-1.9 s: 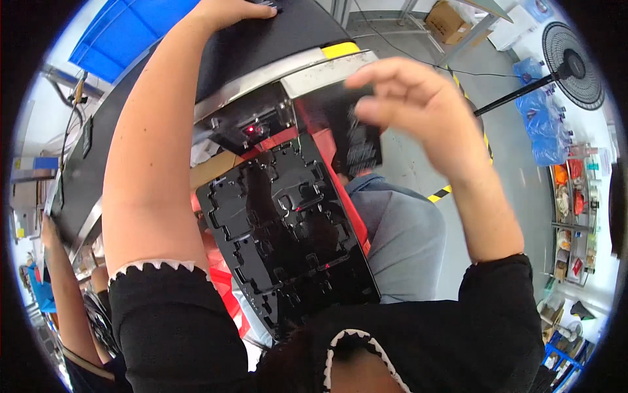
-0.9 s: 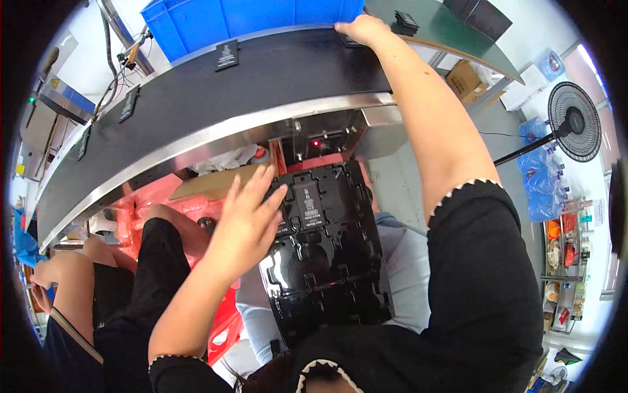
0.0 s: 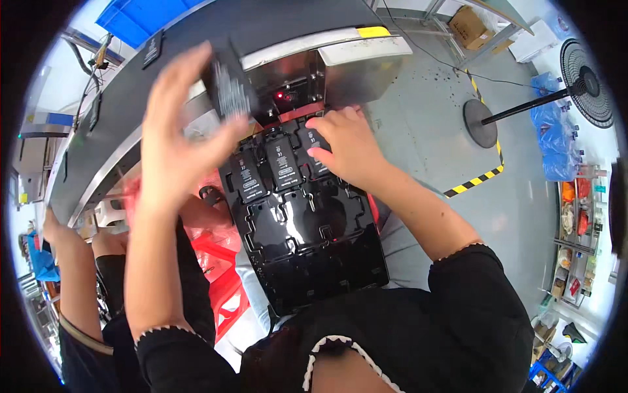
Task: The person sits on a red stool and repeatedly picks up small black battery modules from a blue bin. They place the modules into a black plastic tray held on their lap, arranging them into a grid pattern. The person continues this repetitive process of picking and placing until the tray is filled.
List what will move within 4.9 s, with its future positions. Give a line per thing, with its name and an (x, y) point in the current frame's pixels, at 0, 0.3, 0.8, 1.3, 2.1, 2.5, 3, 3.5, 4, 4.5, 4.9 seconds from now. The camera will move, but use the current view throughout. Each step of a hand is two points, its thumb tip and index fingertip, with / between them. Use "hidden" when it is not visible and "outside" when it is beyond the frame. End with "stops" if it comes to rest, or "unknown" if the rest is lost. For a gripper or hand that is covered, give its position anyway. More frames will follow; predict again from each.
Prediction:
black battery module: (230, 86) (271, 230) stops
black battery module: (95, 111) (95, 111) (95, 111) (171, 32) (299, 231) (303, 228) stops
black battery module: (152, 49) (152, 49) outside outside (337, 210) stops
black battery module: hidden hidden hidden (63, 167) (63, 167) (63, 167) (63, 167) (63, 167) (207, 14) (234, 152) (283, 280)
black battery module: (66, 165) (66, 165) (66, 165) (66, 165) (66, 165) (66, 165) (158, 51) outside outside (357, 186) (323, 280)
left hand: (232, 111)/(211, 46) (273, 256)/(261, 209) (265, 251)/(264, 219) (178, 43)/(155, 10) (299, 247)/(302, 190) (303, 242)/(303, 196) (292, 231)/(298, 194) (242, 182)/(246, 150) (215, 26)/outside (248, 44)/outside (286, 300)/(281, 259)
right hand: (313, 151)/(309, 124) (316, 161)/(310, 138) (309, 146)/(308, 113) outside (344, 205)/(349, 177) (341, 209)/(334, 180) (339, 208)/(338, 172) (323, 37)/(330, 6) outside (372, 164)/(361, 138) (326, 267)/(322, 249)

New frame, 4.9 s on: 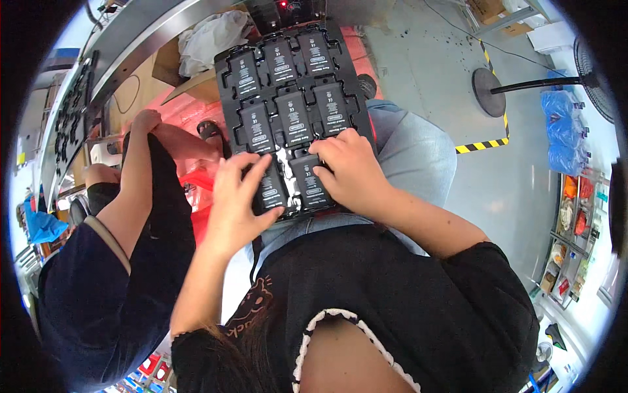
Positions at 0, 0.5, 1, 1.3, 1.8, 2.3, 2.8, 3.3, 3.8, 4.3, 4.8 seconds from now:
black battery module: (61, 93) (61, 93) (61, 93) outside outside (349, 165) (343, 162) (340, 163) (338, 163) (344, 166) (350, 168)
empty black plastic tray: (71, 113) (71, 113) (71, 113) (71, 113) (71, 113) (188, 8) (172, 147) (208, 166) (247, 161) (242, 163) (234, 164)
left hand: (269, 212)/(268, 159) (270, 200)/(274, 164) (273, 144)/(267, 113) (281, 152)/(273, 117) (238, 94)/(228, 84) (141, 49)/(153, 43) (125, 190)/(131, 167) (159, 189)/(186, 169) (172, 179)/(189, 166) (170, 185)/(187, 170) (171, 185)/(185, 171)
right hand: (316, 175)/(312, 153) (318, 183)/(315, 150) outside outside outside (350, 158)/(348, 137) (345, 166)/(348, 140) (335, 152)/(339, 137) (335, 160)/(337, 134) (337, 157)/(344, 135) (340, 145)/(343, 131)

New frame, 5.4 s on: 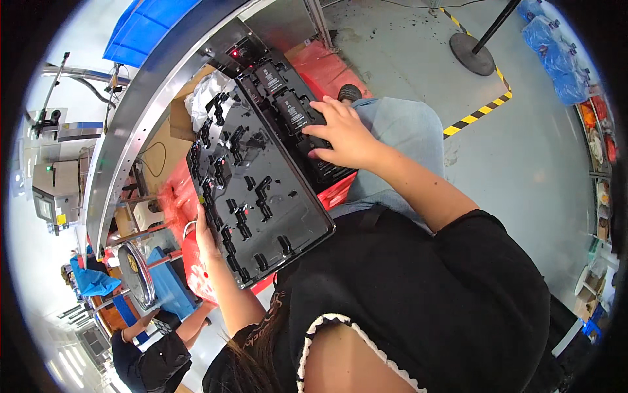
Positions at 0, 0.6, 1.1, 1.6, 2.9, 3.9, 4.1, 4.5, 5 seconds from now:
empty black plastic tray: (253, 182) (265, 177) (281, 134) (285, 129) (227, 128) (217, 108) (224, 116) (266, 133) (286, 123)
left hand: (200, 207)/(211, 197) (203, 203)/(214, 190) (233, 143)/(236, 148) (259, 167)/(256, 160) (280, 182)/(253, 161) (306, 169)/(282, 145) (284, 165)/(258, 151) (236, 178)/(248, 170) (279, 159)/(268, 151)
right hand: (314, 154)/(308, 134) (312, 133)/(308, 120) (309, 113)/(312, 100) (344, 114)/(348, 109) (295, 104)/(256, 98) (285, 90)/(252, 79) (296, 100)/(255, 91) (331, 168)/(301, 156) (322, 108)/(332, 76)

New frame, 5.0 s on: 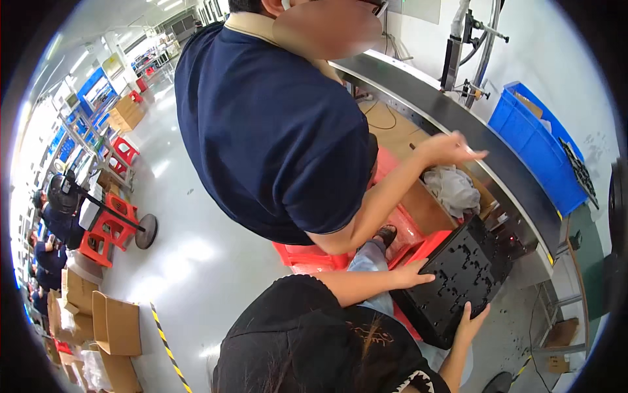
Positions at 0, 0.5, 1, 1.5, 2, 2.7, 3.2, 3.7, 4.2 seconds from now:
left hand: (435, 280)/(431, 263) (428, 281)/(427, 261) (425, 275)/(427, 265) (408, 278)/(409, 267) (405, 285)/(404, 267) (420, 302)/(416, 272) (446, 268)/(441, 243) (441, 261)/(433, 244) (442, 257)/(436, 247)
right hand: (469, 304)/(489, 303) (461, 307)/(481, 301) (459, 305)/(480, 297) (447, 314)/(467, 312) (445, 319)/(467, 317) (493, 315)/(479, 311) (489, 285)/(491, 291) (483, 285)/(489, 293) (479, 283)/(486, 290)

